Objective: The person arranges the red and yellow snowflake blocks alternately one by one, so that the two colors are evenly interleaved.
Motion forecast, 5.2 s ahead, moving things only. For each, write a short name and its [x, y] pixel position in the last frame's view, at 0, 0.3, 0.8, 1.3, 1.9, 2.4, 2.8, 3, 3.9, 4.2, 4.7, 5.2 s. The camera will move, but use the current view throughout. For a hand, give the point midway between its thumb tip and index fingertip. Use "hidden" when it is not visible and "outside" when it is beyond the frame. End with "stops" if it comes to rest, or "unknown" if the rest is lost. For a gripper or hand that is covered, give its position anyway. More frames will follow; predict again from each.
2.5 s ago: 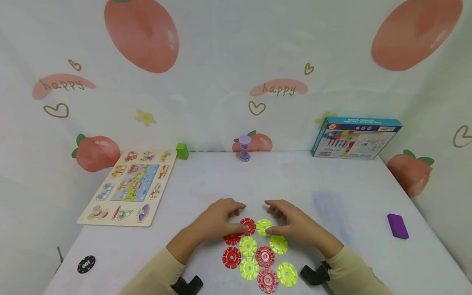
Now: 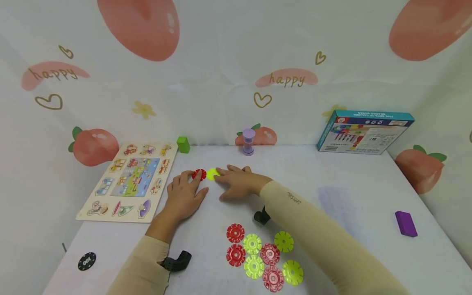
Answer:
red snowflake block: [270, 254] [270, 254] [270, 254] [270, 254] [270, 254] [270, 254] [270, 256] [269, 258] [239, 175] [235, 174] [225, 172] [225, 172]
left hand: [201, 182] [202, 182] [201, 182] [213, 188] [213, 187] unknown

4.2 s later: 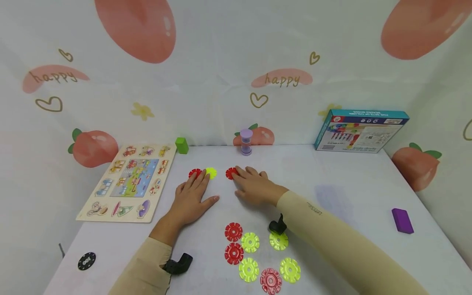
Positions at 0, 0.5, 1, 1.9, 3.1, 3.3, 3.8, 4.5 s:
red snowflake block: [232, 174] [223, 172] stops
yellow snowflake block: [279, 240] [279, 240] [279, 240] [279, 240] [271, 185] [259, 178] [241, 168] [238, 169]
right hand: [231, 186] [219, 186] [218, 184] [277, 233] [271, 189] [259, 180] [243, 168] [235, 184]

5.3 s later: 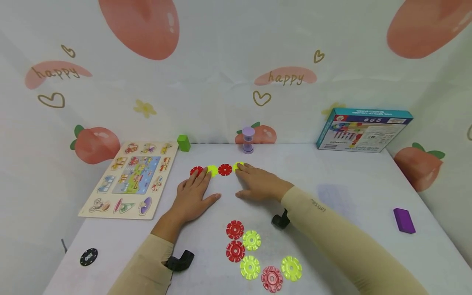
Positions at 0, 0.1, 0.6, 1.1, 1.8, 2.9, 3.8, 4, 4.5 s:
red snowflake block: [235, 229] [235, 229] [235, 229] [235, 229] [235, 229] [259, 167] [254, 166] stops

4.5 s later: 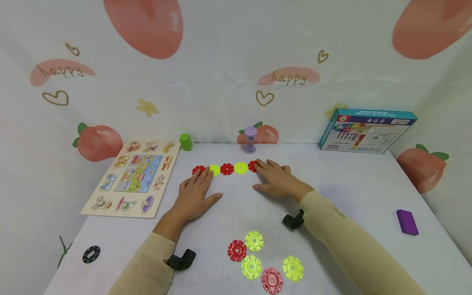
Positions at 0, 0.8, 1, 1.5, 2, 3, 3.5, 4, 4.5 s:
yellow snowflake block: [254, 241] [254, 241] [254, 241] [254, 240] [264, 238] [273, 164] [271, 165] stops
right hand: [252, 177] [255, 177] [262, 187] [252, 243] [262, 240] [276, 164] [269, 168] [264, 171] [271, 164]

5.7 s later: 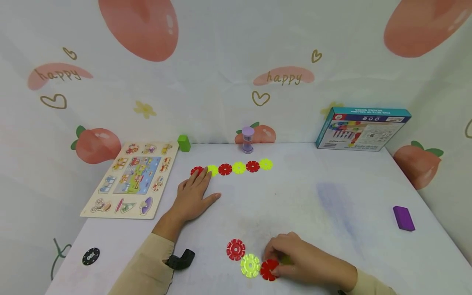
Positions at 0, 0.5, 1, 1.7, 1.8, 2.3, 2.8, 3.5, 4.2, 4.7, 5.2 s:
red snowflake block: [270, 270] [279, 183] [283, 163] [279, 161] stops
yellow snowflake block: [250, 265] [250, 265] [250, 265] [250, 265] [250, 265] [250, 265] [250, 265] [250, 265] [253, 264] [291, 173] [297, 159]
right hand: [267, 268] [282, 180] [288, 162] [276, 172] [276, 174] [275, 175] [275, 175] [269, 197] [251, 263] [295, 171] [300, 163]

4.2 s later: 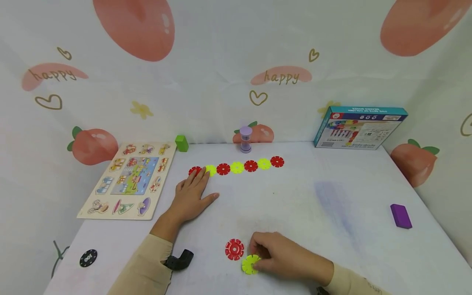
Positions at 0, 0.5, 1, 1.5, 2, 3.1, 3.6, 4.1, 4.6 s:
yellow snowflake block: [251, 264] [289, 172] [295, 159] [290, 157] stops
right hand: [249, 262] [293, 170] [298, 163] [287, 165] [286, 171] [284, 171] [255, 195] [232, 246] [237, 248]

